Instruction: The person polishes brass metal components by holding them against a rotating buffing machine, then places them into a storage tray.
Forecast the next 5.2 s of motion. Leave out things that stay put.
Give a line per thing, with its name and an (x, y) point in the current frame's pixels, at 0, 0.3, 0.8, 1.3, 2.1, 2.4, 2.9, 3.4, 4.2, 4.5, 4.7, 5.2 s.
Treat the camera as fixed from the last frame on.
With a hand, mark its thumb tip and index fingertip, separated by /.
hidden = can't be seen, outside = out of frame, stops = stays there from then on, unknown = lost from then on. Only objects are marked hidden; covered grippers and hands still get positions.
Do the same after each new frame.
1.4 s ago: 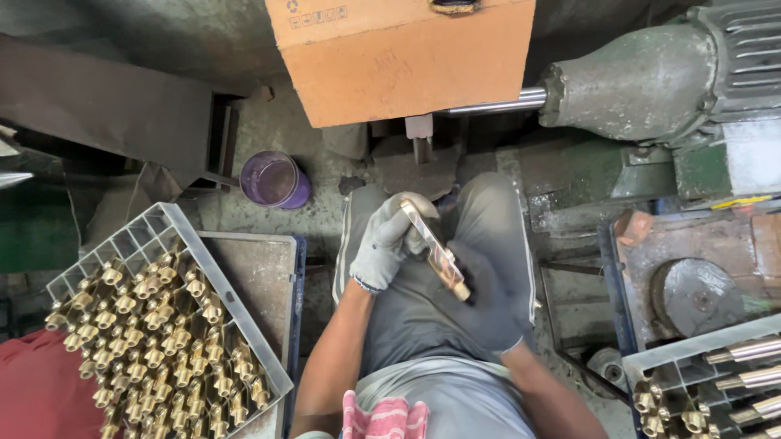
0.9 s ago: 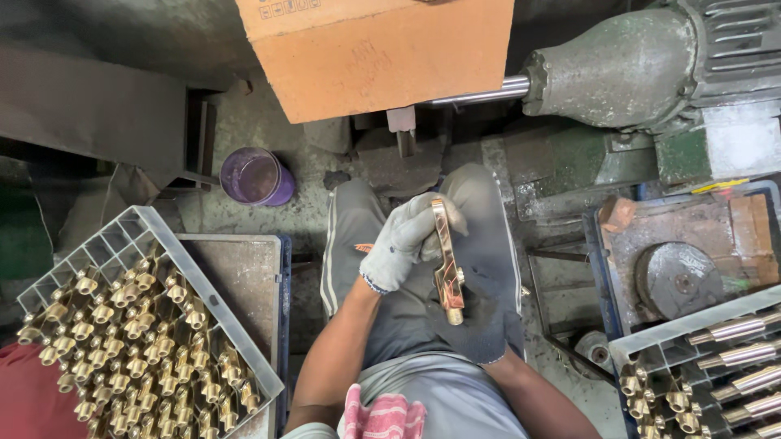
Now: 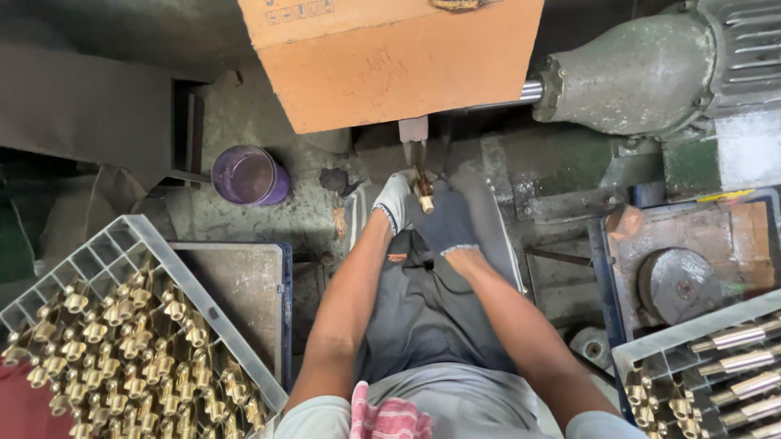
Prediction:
polished brass component: (422, 189) (421, 180) (421, 177) (412, 174) (430, 284) (433, 284) (432, 285) (432, 287) (437, 229) (433, 187) stops
left hand: (417, 173)/(429, 177) (414, 170)/(425, 170) (415, 170)/(426, 170) (395, 169)/(406, 172) (418, 236)/(433, 242) (421, 238)/(438, 245) (418, 237)/(434, 244) (419, 239)/(437, 247) (420, 195)/(439, 196) (423, 176)/(436, 181) (428, 175)/(440, 178) (425, 170)/(437, 173)
right hand: (410, 198)/(428, 195) (408, 180)/(426, 178) (406, 170)/(424, 177) (399, 181)/(409, 185) (416, 307)/(436, 266) (423, 309)/(437, 268) (420, 311)/(439, 270) (422, 306)/(432, 273) (415, 238)/(433, 222) (415, 190)/(435, 186) (421, 185)/(434, 173) (420, 182)/(427, 172)

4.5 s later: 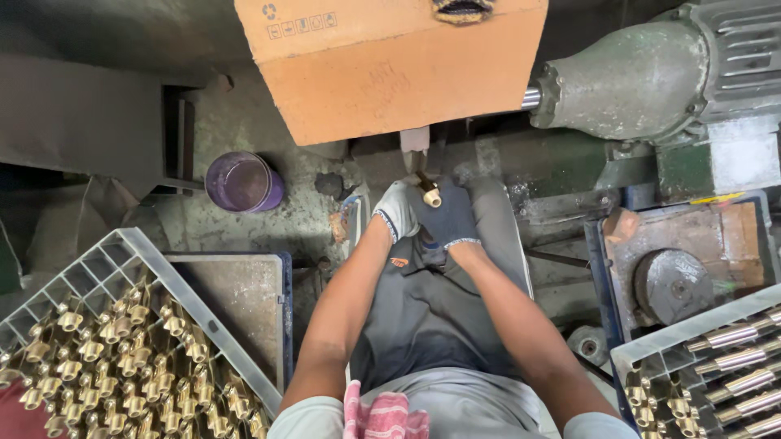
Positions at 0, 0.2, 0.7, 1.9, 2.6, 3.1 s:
polished brass component: (428, 189) (432, 188) (430, 183) (427, 178) (424, 173) (419, 176)
left hand: (418, 177)/(432, 183) (423, 176)/(435, 179) (420, 171)/(432, 174) (428, 174)/(440, 174) (416, 164)/(427, 163) (410, 169)/(423, 168)
right hand: (410, 193)/(430, 188) (416, 187)/(429, 175) (415, 185)/(422, 174) (412, 179)/(426, 172) (406, 172)/(423, 170) (404, 174)/(420, 176)

